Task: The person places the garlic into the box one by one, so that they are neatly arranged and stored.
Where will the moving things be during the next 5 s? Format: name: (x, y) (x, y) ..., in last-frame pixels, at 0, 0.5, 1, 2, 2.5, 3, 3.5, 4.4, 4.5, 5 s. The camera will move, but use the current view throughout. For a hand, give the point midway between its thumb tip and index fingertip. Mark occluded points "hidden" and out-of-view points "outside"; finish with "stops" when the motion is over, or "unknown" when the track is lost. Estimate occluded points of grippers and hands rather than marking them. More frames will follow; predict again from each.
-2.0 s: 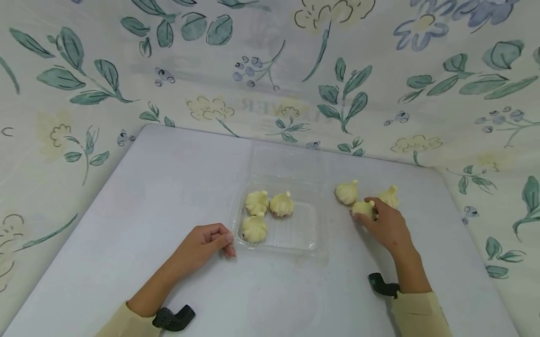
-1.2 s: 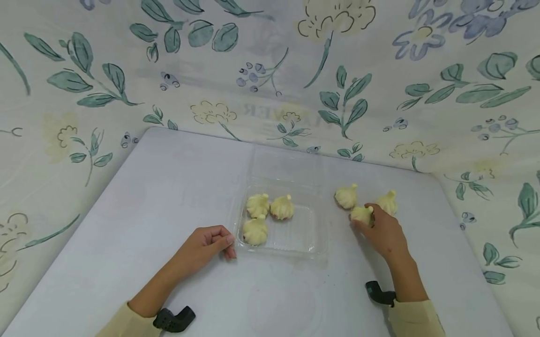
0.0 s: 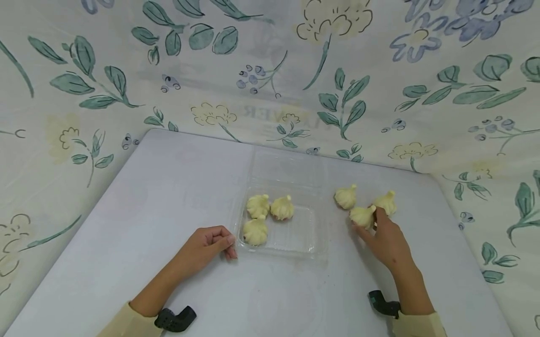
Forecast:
garlic bulb: (362, 217) (357, 215) (342, 216) (294, 227) (285, 232) (280, 236) stops
right hand: (357, 220) (351, 216) (335, 218) (290, 228) (278, 233) (275, 234) (274, 232) (284, 230) (286, 230) (300, 225)

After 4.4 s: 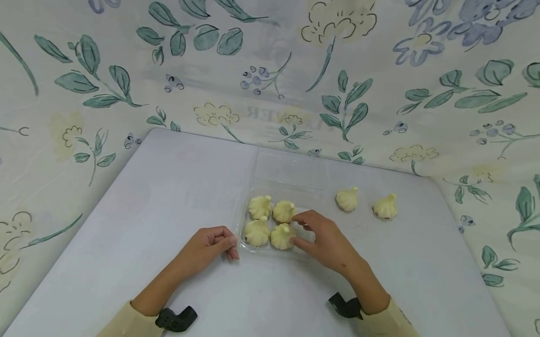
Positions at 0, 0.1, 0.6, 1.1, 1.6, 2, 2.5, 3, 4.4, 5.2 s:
right hand: (286, 231) (288, 230) (303, 226) (340, 211) (372, 200) (386, 195) (386, 199) (384, 198) (380, 203) (378, 210)

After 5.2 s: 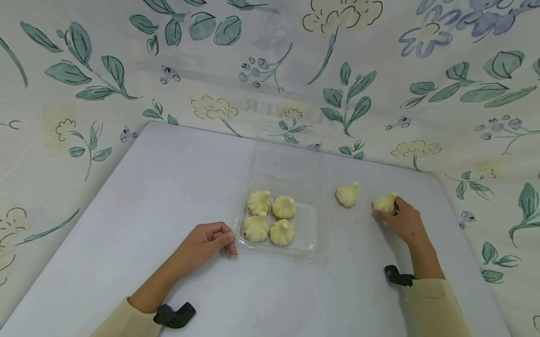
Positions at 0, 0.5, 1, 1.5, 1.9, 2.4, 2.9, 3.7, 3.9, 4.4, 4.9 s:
garlic bulb: (385, 204) (385, 205) (387, 205) (389, 201) (384, 199) (359, 199) (333, 202) (313, 206) (309, 208) stops
right hand: (379, 206) (378, 208) (380, 208) (381, 205) (375, 199) (350, 201) (326, 204) (308, 207) (305, 210) stops

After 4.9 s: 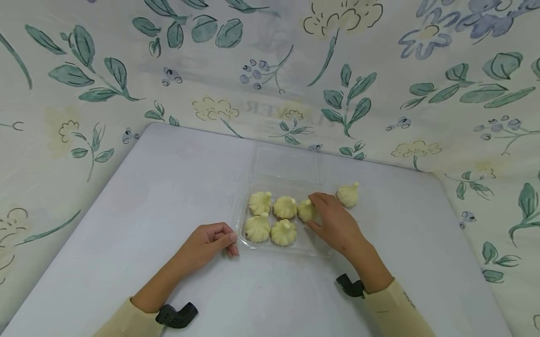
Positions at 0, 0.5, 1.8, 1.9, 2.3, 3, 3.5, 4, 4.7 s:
right hand: (303, 211) (304, 209) (333, 197) (337, 194) (348, 187) (344, 193) stops

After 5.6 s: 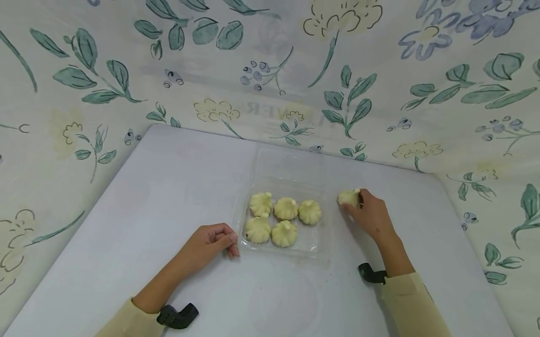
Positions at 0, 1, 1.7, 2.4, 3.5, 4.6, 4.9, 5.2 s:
garlic bulb: (348, 199) (336, 206) (312, 228) (309, 235) stops
left hand: (231, 241) (231, 241) (231, 241) (231, 241) (243, 171) (248, 171) (247, 173) (247, 175)
right hand: (346, 200) (331, 208) (307, 229) (307, 226) (330, 182) (323, 185) (324, 186) (324, 189)

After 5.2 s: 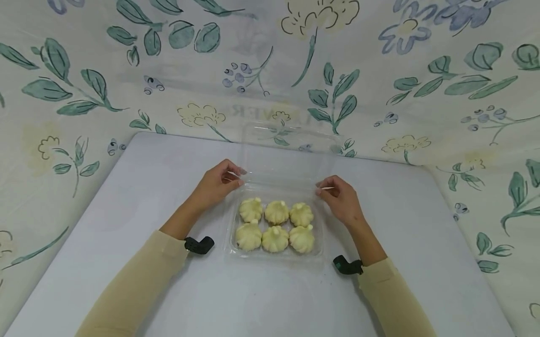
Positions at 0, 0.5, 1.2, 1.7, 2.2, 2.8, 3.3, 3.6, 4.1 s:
left hand: (235, 179) (229, 186) (226, 193) (228, 195) (226, 203) (227, 206) (226, 206) (225, 219) (227, 228)
right hand: (314, 189) (318, 193) (319, 203) (318, 206) (318, 226) (319, 238) (316, 239) stops

